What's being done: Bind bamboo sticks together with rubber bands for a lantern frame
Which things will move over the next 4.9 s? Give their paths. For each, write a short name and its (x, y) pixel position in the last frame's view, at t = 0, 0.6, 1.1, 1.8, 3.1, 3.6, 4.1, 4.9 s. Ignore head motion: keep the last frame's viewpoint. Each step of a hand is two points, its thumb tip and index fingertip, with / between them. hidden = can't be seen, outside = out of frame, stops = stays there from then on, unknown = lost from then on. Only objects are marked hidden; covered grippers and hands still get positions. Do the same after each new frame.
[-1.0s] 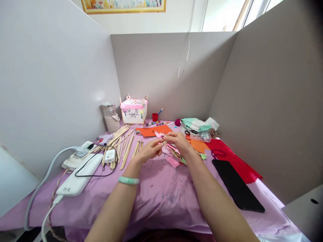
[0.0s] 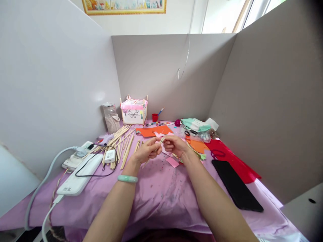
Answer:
bundle of bamboo sticks: (159, 143) (148, 155) (150, 152) (158, 146) (155, 147) (153, 143) stops
left hand: (161, 143)/(163, 143) (158, 142)/(157, 142) (157, 139)/(156, 138) (163, 148)/(165, 145) (162, 138)/(163, 140) (154, 136)/(154, 135) (153, 134)/(155, 132) (155, 132)/(154, 135)
right hand: (163, 139)/(168, 142) (154, 143)/(154, 143) (159, 138)/(160, 139) (160, 141)/(163, 144) (161, 135)/(161, 136) (154, 143)/(154, 138) (152, 149)/(153, 154) (151, 150)/(151, 155)

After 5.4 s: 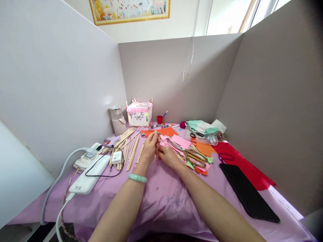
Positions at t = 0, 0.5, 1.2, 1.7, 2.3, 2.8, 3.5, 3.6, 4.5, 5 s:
bundle of bamboo sticks: (156, 146) (156, 146) (167, 134) (156, 149) (150, 150) (152, 151) (158, 150) (158, 149) (157, 148) (158, 152)
small black rubber band: hidden hidden hidden hidden (160, 136) (162, 136) (165, 137) (166, 137) (164, 140) (167, 138)
left hand: (158, 134)/(160, 134) (157, 133)/(159, 135) (156, 135)/(157, 136) (162, 139)/(164, 143) (154, 136)/(155, 138) (153, 135)/(156, 138) (165, 137)/(164, 137) (167, 138)/(166, 140) (167, 139)/(164, 142) (166, 139)/(167, 142)
right hand: (156, 152)/(157, 157) (156, 152)/(156, 156) (182, 128)/(181, 132) (166, 138)/(164, 138) (170, 142)/(171, 140) unknown

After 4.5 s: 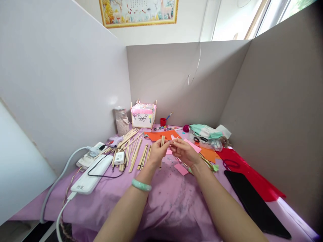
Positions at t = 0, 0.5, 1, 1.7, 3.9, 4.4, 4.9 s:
bundle of bamboo sticks: (161, 151) (162, 155) (173, 152) (164, 152) (157, 158) stops
small black rubber band: (168, 143) (172, 141) (176, 147) (172, 142) (161, 143) (161, 142) (162, 140)
left hand: (171, 142)/(168, 145) (171, 142)/(171, 145) (176, 148)/(173, 150) (171, 143)/(170, 145) (164, 143)/(164, 145) stops
right hand: (174, 143)/(173, 144) (177, 145)/(171, 145) (176, 150)/(175, 150) (177, 146)/(178, 149) unknown

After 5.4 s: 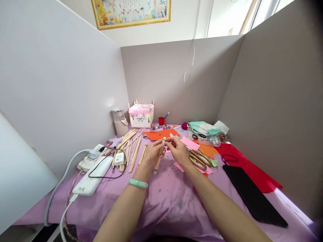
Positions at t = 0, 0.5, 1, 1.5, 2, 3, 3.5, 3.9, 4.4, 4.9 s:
bundle of bamboo sticks: (159, 156) (158, 157) (158, 154) (168, 148) (164, 150) (171, 152) (162, 153) (158, 155) (160, 152) (161, 151)
small black rubber band: (165, 141) (167, 140) (164, 140) (172, 144) (169, 145) (174, 150) (167, 144) (167, 139) (160, 137) (161, 138)
left hand: (167, 143)/(168, 142) (167, 144)/(166, 139) (164, 142)/(164, 138) (171, 149)/(172, 144) (170, 148)/(171, 145) (173, 156)/(173, 150) (169, 147)/(169, 144) (165, 143)/(163, 140) (162, 141)/(161, 136) (164, 140)/(165, 138)
right hand: (167, 142)/(166, 141) (170, 141)/(170, 144) (167, 144)/(169, 146) (172, 143)/(175, 147) (168, 146)/(168, 149) (173, 148)/(177, 150) (169, 146)/(169, 147) (174, 141)/(174, 139) (158, 157)/(162, 162) (159, 155)/(162, 160)

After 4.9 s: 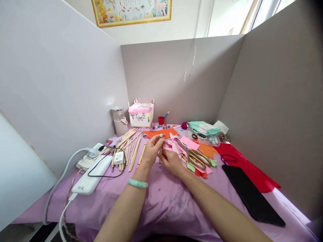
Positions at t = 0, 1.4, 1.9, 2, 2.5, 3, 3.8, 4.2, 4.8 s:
left hand: (164, 139)/(165, 137) (160, 137)/(165, 134) (158, 138)/(164, 136) (158, 138)/(163, 137) (161, 138)/(166, 139) (160, 136)/(163, 140) stops
right hand: (159, 154)/(162, 160) (157, 156)/(161, 159) (157, 156)/(160, 160) (157, 156)/(160, 160) (158, 155)/(161, 158) (158, 156)/(160, 158) (234, 183)/(250, 178) stops

